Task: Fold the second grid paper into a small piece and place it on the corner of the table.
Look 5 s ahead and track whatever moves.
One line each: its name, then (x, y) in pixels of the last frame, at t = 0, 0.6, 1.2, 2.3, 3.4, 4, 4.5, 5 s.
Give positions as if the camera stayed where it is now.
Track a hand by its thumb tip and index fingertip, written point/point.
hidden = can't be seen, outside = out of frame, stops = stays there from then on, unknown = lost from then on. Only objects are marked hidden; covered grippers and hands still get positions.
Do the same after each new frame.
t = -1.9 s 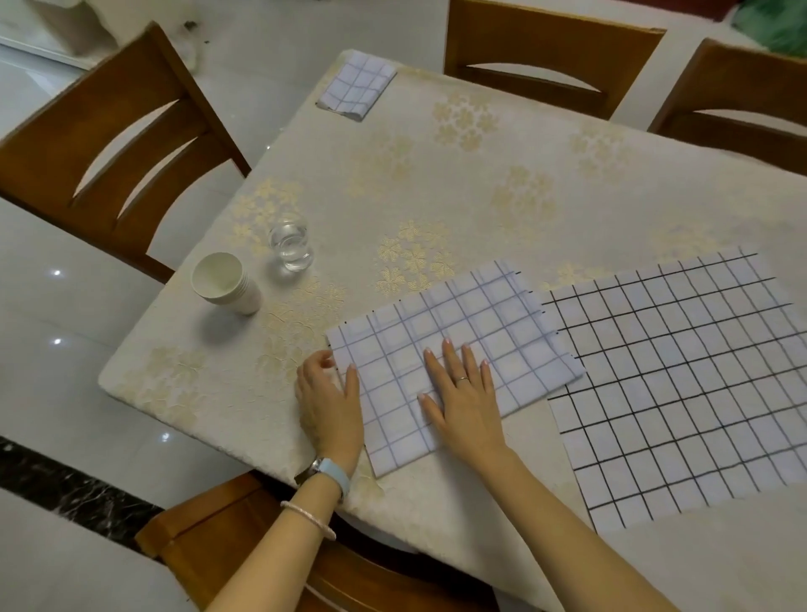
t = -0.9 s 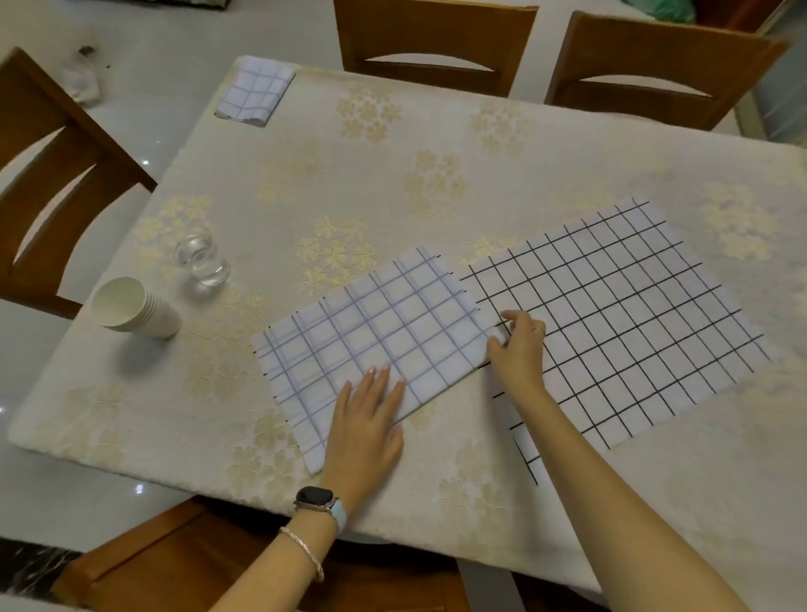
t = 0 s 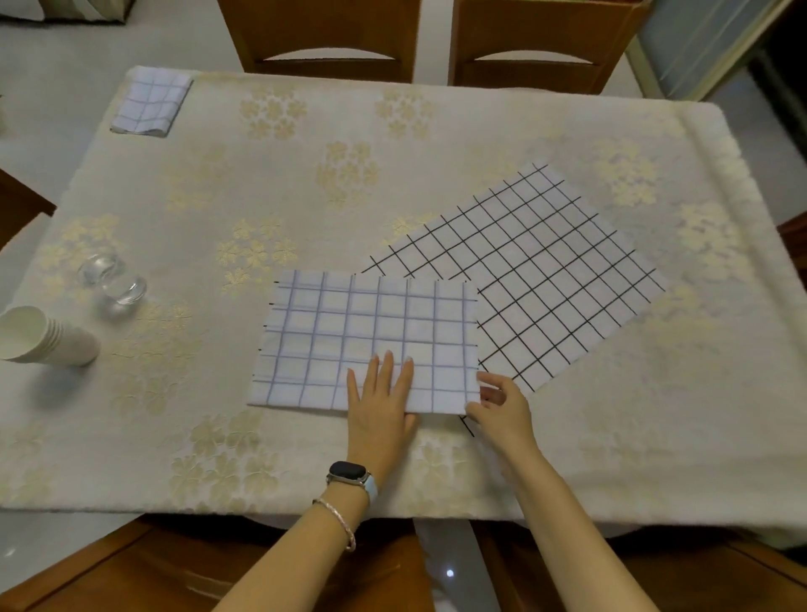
white grid paper with bluish lines: (368, 342) (380, 353) (360, 366) (338, 369) (334, 367) (332, 375) (336, 370) (332, 367)
left hand: (411, 426)/(405, 365) (419, 430)/(453, 391) (367, 447)/(390, 422) (258, 381)/(272, 393) (351, 410)/(315, 363) (292, 395)/(264, 361) (259, 438)/(249, 416) (256, 431)/(258, 418)
right hand: (469, 407)/(479, 376) (512, 400)/(509, 359) (481, 390)/(475, 386) (360, 302)/(378, 307) (338, 382)/(336, 340) (349, 388)/(339, 349) (310, 460)/(303, 447) (307, 439)/(303, 431)

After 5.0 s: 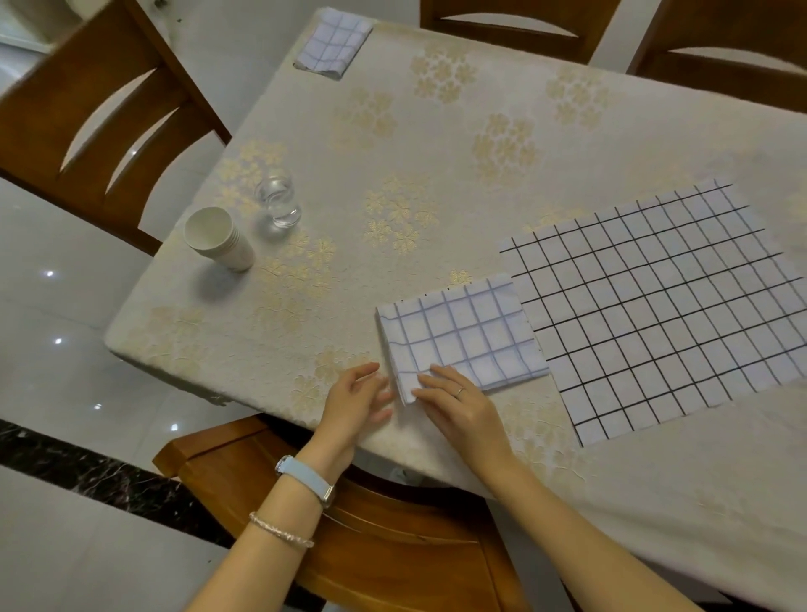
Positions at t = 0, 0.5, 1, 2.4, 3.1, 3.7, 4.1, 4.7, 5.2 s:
white grid paper with bluish lines: (462, 338) (470, 331) (490, 329) (491, 374) (489, 375) (497, 380) (502, 381) (490, 385) (483, 412)
left hand: (381, 376)/(380, 365) (392, 354)/(416, 355) (425, 316)/(424, 263) (447, 341)/(436, 347) (504, 403)/(522, 368) (478, 385)/(482, 330) (478, 376)/(484, 326) (422, 384)/(413, 366) (461, 390)/(462, 384)
right hand: (423, 398)/(420, 389) (440, 395)/(446, 369) (500, 378)/(492, 382) (551, 384)/(546, 400) (553, 388)/(562, 389) (509, 408)/(543, 376) (507, 403)/(541, 372) (515, 368)/(522, 345) (513, 421)/(526, 400)

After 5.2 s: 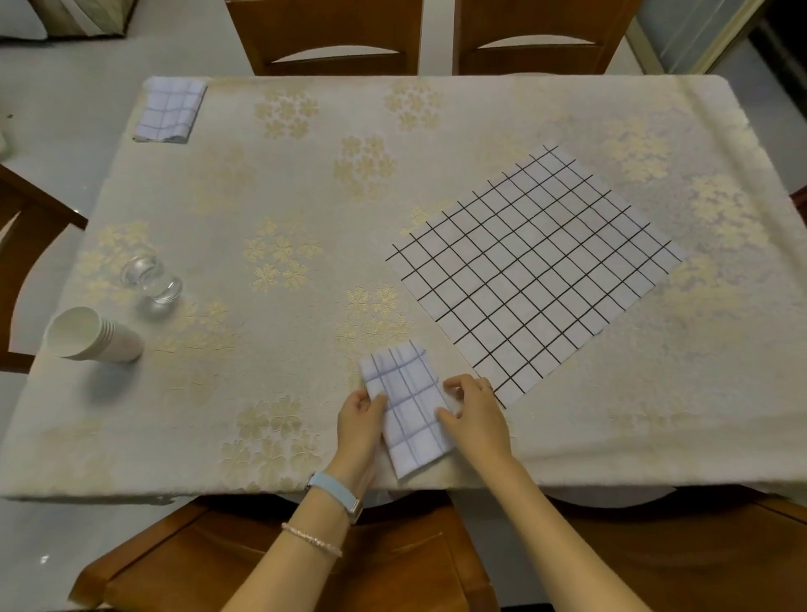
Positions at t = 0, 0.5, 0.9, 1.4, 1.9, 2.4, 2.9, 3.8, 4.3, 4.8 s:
white grid paper with bluish lines: (409, 409) (413, 398) (365, 415) (109, 486) outside outside outside outside outside outside
left hand: (383, 397)/(383, 390) (390, 383)/(392, 372) (332, 402)/(336, 385) (33, 510)/(45, 479) outside outside outside outside outside outside
right hand: (437, 407)/(444, 383) (437, 372)/(429, 370) (389, 386)/(376, 371) (114, 452)/(92, 434) outside outside outside outside outside outside

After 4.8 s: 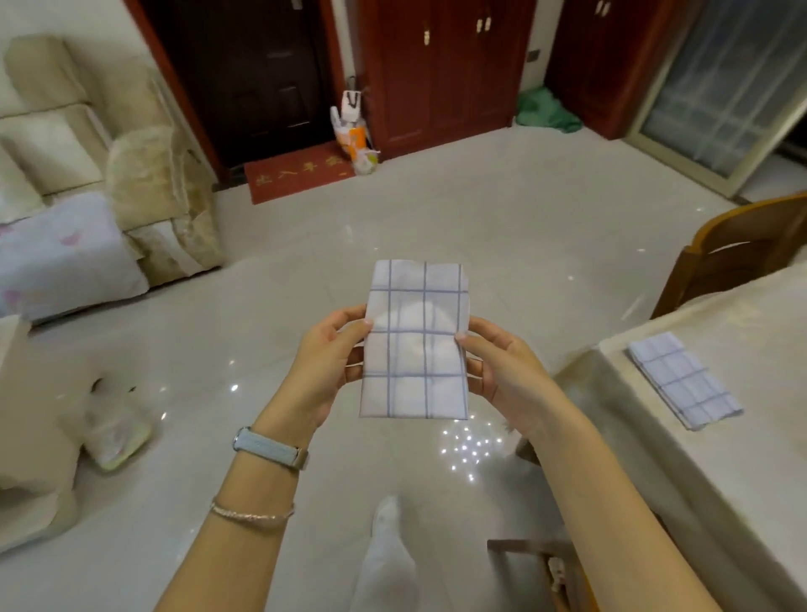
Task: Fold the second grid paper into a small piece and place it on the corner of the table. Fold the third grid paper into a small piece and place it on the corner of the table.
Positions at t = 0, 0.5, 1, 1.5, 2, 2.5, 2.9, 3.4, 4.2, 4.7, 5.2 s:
white grid paper with bluish lines: (416, 338) (498, 248) (616, 223) (747, 274) (736, 344) (715, 363) (730, 372) (729, 371) (729, 371) hidden hidden
left hand: (368, 321)/(382, 311) (471, 205)/(483, 206) (596, 181)/(602, 187) (765, 221)/(772, 224) (780, 315)/(780, 323) (753, 333)/(754, 342) (778, 340)/(776, 356) outside outside outside unknown
right hand: (455, 341)/(441, 323) (523, 237)/(521, 222) (644, 206)/(651, 197) (782, 268)/(789, 265) (757, 341)/(759, 340) (727, 361)/(731, 374) (758, 379)/(750, 394) outside outside unknown

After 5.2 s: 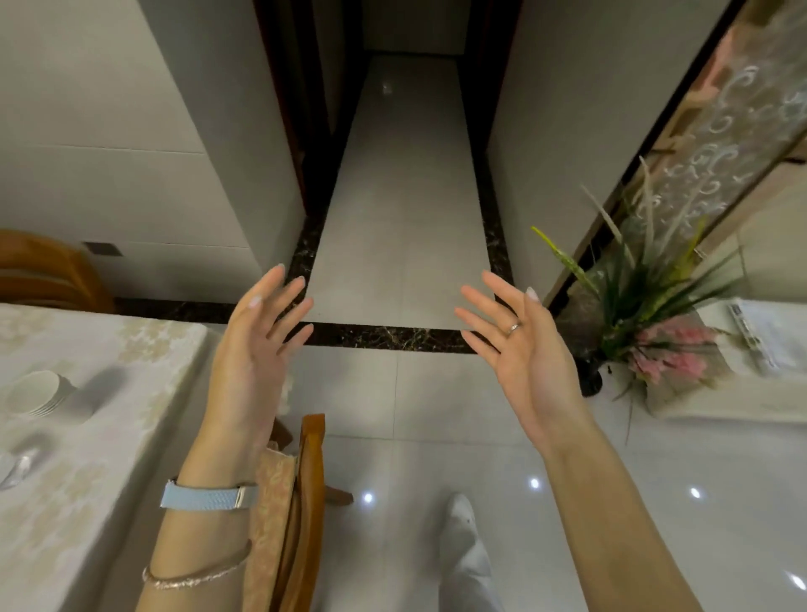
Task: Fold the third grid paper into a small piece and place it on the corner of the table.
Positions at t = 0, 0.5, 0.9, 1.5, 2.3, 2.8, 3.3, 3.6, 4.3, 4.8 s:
left hand: (257, 298)/(282, 269) (246, 200)/(246, 186) (125, 171)/(122, 158) (5, 93)/outside outside outside outside outside outside outside
right hand: (523, 292)/(482, 276) (449, 148)/(414, 152) (324, 92)/(295, 99) (174, 29)/(146, 38) outside outside outside outside outside outside

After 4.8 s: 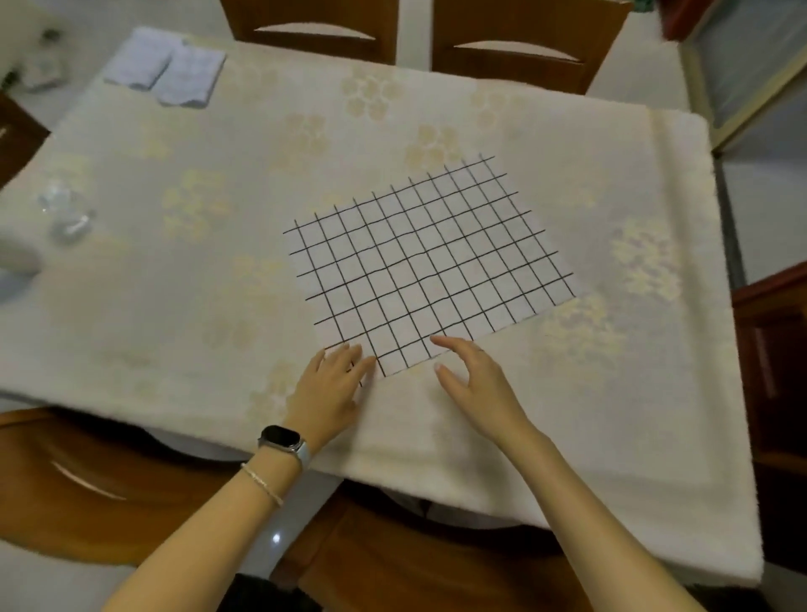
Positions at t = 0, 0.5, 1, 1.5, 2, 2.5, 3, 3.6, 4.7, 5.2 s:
white grid paper with black lines: (422, 262) (425, 260) (437, 266) (458, 284) (491, 305) (496, 319) (490, 305) (482, 318) (483, 309) (484, 308)
left hand: (341, 408)/(362, 371) (349, 389)/(355, 372) (397, 358)/(396, 354) (368, 368)/(376, 344) (404, 364)/(403, 357) (381, 365)/(395, 356) (422, 232)/(421, 235) (419, 242)/(410, 248) (493, 319)/(486, 283) (445, 311)/(445, 273)
right hand: (438, 366)/(431, 337) (435, 371)/(425, 344) (415, 364)/(404, 342) (509, 387)/(475, 360) (557, 411)/(555, 374) (610, 395)/(600, 380) (598, 275)/(603, 271) (579, 288)/(598, 278) (500, 311)/(515, 278) (543, 325)/(566, 294)

